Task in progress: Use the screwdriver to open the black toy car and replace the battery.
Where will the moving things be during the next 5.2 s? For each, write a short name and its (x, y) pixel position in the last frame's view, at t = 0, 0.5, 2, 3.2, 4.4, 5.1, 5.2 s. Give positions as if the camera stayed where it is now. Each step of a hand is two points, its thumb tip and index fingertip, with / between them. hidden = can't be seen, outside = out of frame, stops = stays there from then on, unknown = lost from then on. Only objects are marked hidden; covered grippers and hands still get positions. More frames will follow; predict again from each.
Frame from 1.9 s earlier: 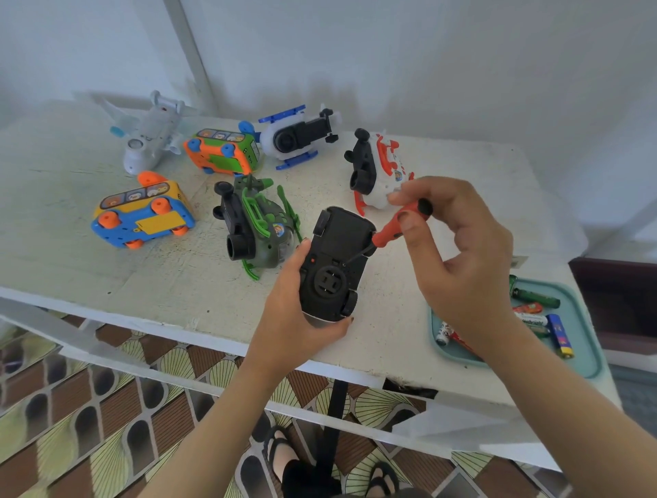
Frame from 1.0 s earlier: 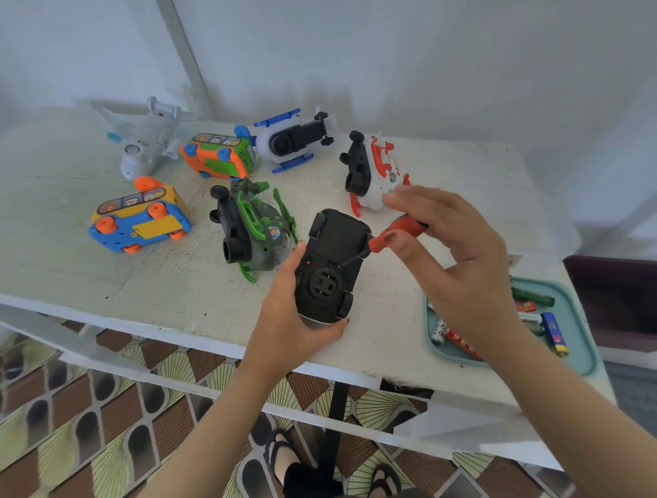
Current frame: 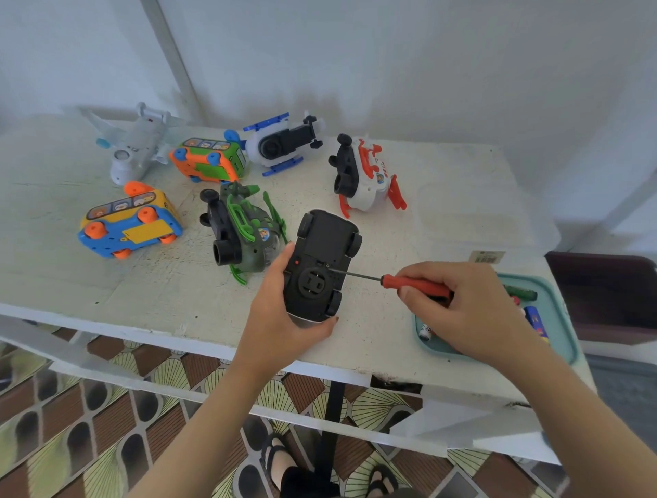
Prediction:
black toy car: (320, 266) (325, 267) (333, 261) (316, 255) (319, 257) (333, 258) (333, 259)
red-handled screwdriver: (392, 281) (376, 301) (377, 301) (353, 305) (357, 302) (370, 287) (370, 286)
black battery cover: (327, 241) (331, 241) (342, 237) (324, 230) (327, 233) (342, 236) (341, 235)
left hand: (334, 320)/(302, 247) (340, 318)/(304, 243) (338, 312)/(307, 238) (332, 306)/(299, 236) (333, 309)/(299, 239) (333, 304)/(306, 234) (333, 303)/(305, 234)
right hand: (402, 288)/(389, 289) (372, 307)/(382, 320) (370, 306)/(390, 334) (344, 313)/(353, 332) (349, 309)/(362, 334) (372, 284)/(359, 295) (372, 282)/(351, 283)

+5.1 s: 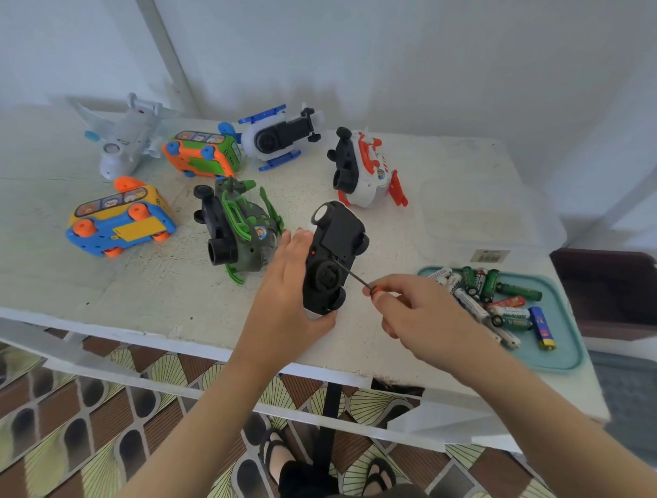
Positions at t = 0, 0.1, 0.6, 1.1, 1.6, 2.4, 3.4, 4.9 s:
black toy car: (333, 258) (333, 258) (328, 255) (324, 255) (322, 251) (318, 255) stops
red-handled screwdriver: (372, 289) (372, 288) (364, 295) (374, 287) (356, 293) (385, 248) (369, 228) (362, 235)
black battery cover: (342, 234) (341, 233) (335, 229) (337, 234) (331, 227) (325, 229) stops
right hand: (373, 286)/(360, 297) (374, 283)/(352, 284) (367, 299)/(343, 293) (381, 279)/(356, 284) (358, 296)/(338, 292) (383, 253)/(401, 245) (372, 211)/(392, 193) (372, 226)/(368, 195)

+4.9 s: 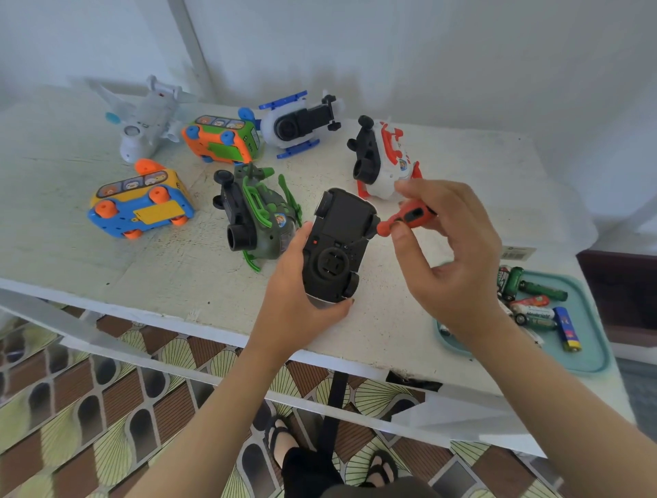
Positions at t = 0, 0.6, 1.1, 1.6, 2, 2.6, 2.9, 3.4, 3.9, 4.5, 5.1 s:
black toy car: (338, 245) (338, 246) (338, 246) (338, 247) (340, 246) (345, 245) (351, 247) (354, 245) (353, 250) (356, 229) (359, 217)
red-handled screwdriver: (390, 225) (397, 222) (402, 224) (407, 225) (419, 249) (410, 268) (402, 285) (396, 294) (403, 296) (409, 294) (423, 297)
black battery cover: (346, 220) (346, 219) (345, 220) (345, 219) (345, 219) (350, 219) (359, 222) (363, 218) (366, 224) (371, 243) (377, 262)
left hand: (351, 298)/(318, 221) (351, 298)/(313, 225) (350, 297)/(310, 226) (349, 297)/(312, 227) (352, 298)/(316, 225) (354, 297)/(322, 219) (354, 295)/(329, 218) (357, 291)/(330, 217) (343, 302)/(337, 214) (304, 283)/(351, 215) (307, 266)/(360, 205)
right hand: (400, 216)/(400, 183) (428, 206)/(419, 188) (443, 206)/(433, 178) (437, 217)/(436, 175) (429, 253)/(425, 247) (416, 272)/(416, 272) (397, 284)/(395, 293) (390, 296)/(391, 306) (400, 298)/(395, 315) (409, 294)/(396, 308) (426, 298)/(409, 312)

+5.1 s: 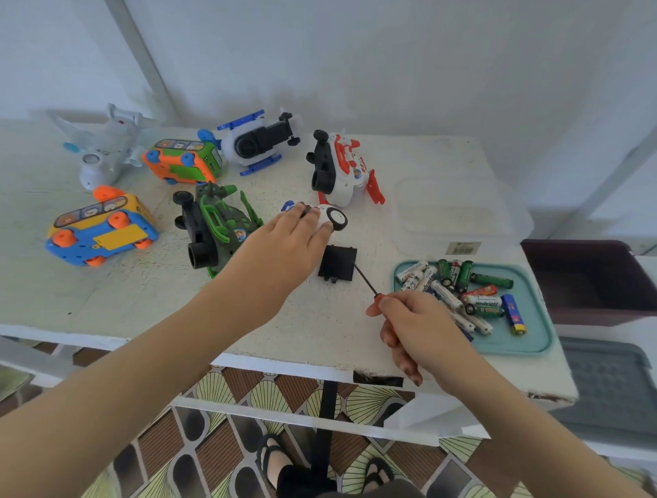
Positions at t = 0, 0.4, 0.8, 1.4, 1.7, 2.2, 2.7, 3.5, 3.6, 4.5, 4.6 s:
black toy car: (313, 226) (298, 222) (345, 227) (400, 192) (412, 168) (431, 154) (435, 139) (422, 157) (426, 157) (420, 156) (430, 156)
red-handled screwdriver: (378, 297) (412, 248) (442, 197) (495, 186) (509, 180) (483, 203) (469, 204) (491, 190) (494, 185) (511, 200) (507, 188)
green battery: hidden (320, 212) (377, 215) (415, 199) (421, 176) (438, 162) (448, 143) (438, 204) stops
white battery: hidden (314, 203) (368, 204) (412, 186) (419, 163) (438, 149) (439, 132) (431, 157) (435, 156) hidden hidden
red battery: hidden (307, 193) (358, 193) (405, 173) (414, 150) (433, 138) (433, 123) (431, 147) (435, 146) (428, 144) (436, 142)
left hand: (268, 277)/(313, 215) (296, 272)/(288, 179) (343, 301)/(330, 198) (397, 234)/(373, 161) (405, 204)/(380, 143) (426, 189)/(402, 134) (429, 175)/(405, 126) (394, 178)/(409, 130) (397, 181)/(410, 133) (401, 184)/(405, 132) (418, 181)/(411, 131)
right hand: (380, 297)/(366, 312) (405, 242)/(400, 265) (402, 202)/(423, 208) (464, 178)/(463, 195) (509, 181)/(486, 197) (485, 201)/(481, 203) (470, 201)/(464, 194) (500, 185)/(487, 182) (504, 182)/(491, 178) (517, 195)/(504, 195) (513, 182)/(500, 182)

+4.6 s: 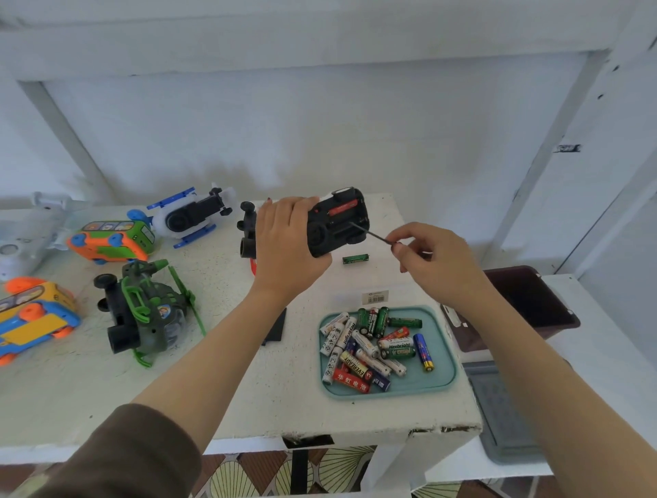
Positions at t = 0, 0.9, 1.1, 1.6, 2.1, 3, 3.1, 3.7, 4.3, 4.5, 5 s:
black toy car: (332, 222) (331, 225) (322, 227) (286, 238) (248, 323) (269, 350) (269, 350) (268, 353) stops
red-handled screwdriver: (392, 244) (373, 260) (387, 278) (365, 299) (296, 353) (294, 371) stops
red battery: (343, 206) (348, 216) (371, 233) (403, 265) stops
red battery with white lettering: (351, 381) (351, 381) (351, 381) (351, 381) (347, 377) (341, 371) (340, 368) (276, 305) (268, 310) (268, 321) (272, 322)
left hand: (325, 243)/(312, 203) (321, 258)/(306, 219) (311, 259)/(299, 219) (311, 259)/(261, 243) (280, 340)/(222, 324) (293, 397)/(246, 312) (293, 396)/(243, 311) (295, 396)/(238, 314) stops
right hand: (394, 240)/(384, 241) (371, 262)/(365, 258) (386, 277)/(381, 273) (364, 298)/(360, 296) (293, 336)/(301, 322) (320, 377)/(323, 361) (323, 369)/(325, 360) (268, 286)/(271, 285) (259, 296)/(263, 292) (262, 307)/(268, 305) (283, 326)/(279, 310)

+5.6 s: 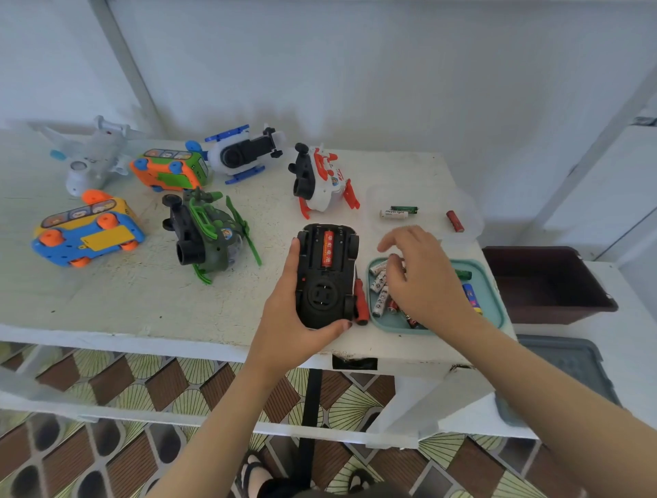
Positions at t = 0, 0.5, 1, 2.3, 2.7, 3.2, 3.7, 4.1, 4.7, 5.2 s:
black toy car: (326, 276) (326, 276) (326, 276) (326, 275) (326, 275) (323, 271) (324, 272) (320, 276) (312, 273) (313, 272)
red battery with white lettering: (327, 249) (327, 248) (328, 249) (327, 247) (328, 248) (321, 245) (322, 245) (320, 254) (318, 241) (316, 230)
white battery: (381, 301) (381, 301) (384, 298) (338, 251) (338, 248) (333, 246) (333, 245) hidden hidden hidden
black and gold battery: (404, 303) (404, 303) (404, 303) (404, 303) (404, 303) (404, 303) (375, 258) (356, 254) (328, 249) (306, 245)
left hand: (345, 320)/(299, 239) (346, 320)/(299, 240) (345, 321)/(299, 239) (343, 319)/(297, 239) (347, 319)/(299, 237) (345, 315)/(292, 238) (347, 313)/(292, 236) (346, 311)/(291, 234) (345, 306)/(287, 235) (343, 306)/(286, 237)
right hand: (391, 258)/(380, 251) (370, 298)/(388, 283) (372, 304)/(381, 278) (329, 263)/(343, 211) (335, 264)/(341, 227) (381, 274)/(387, 276) (370, 241)/(351, 241) (314, 234)/(302, 233) (296, 243)/(296, 240) (301, 260)/(299, 238)

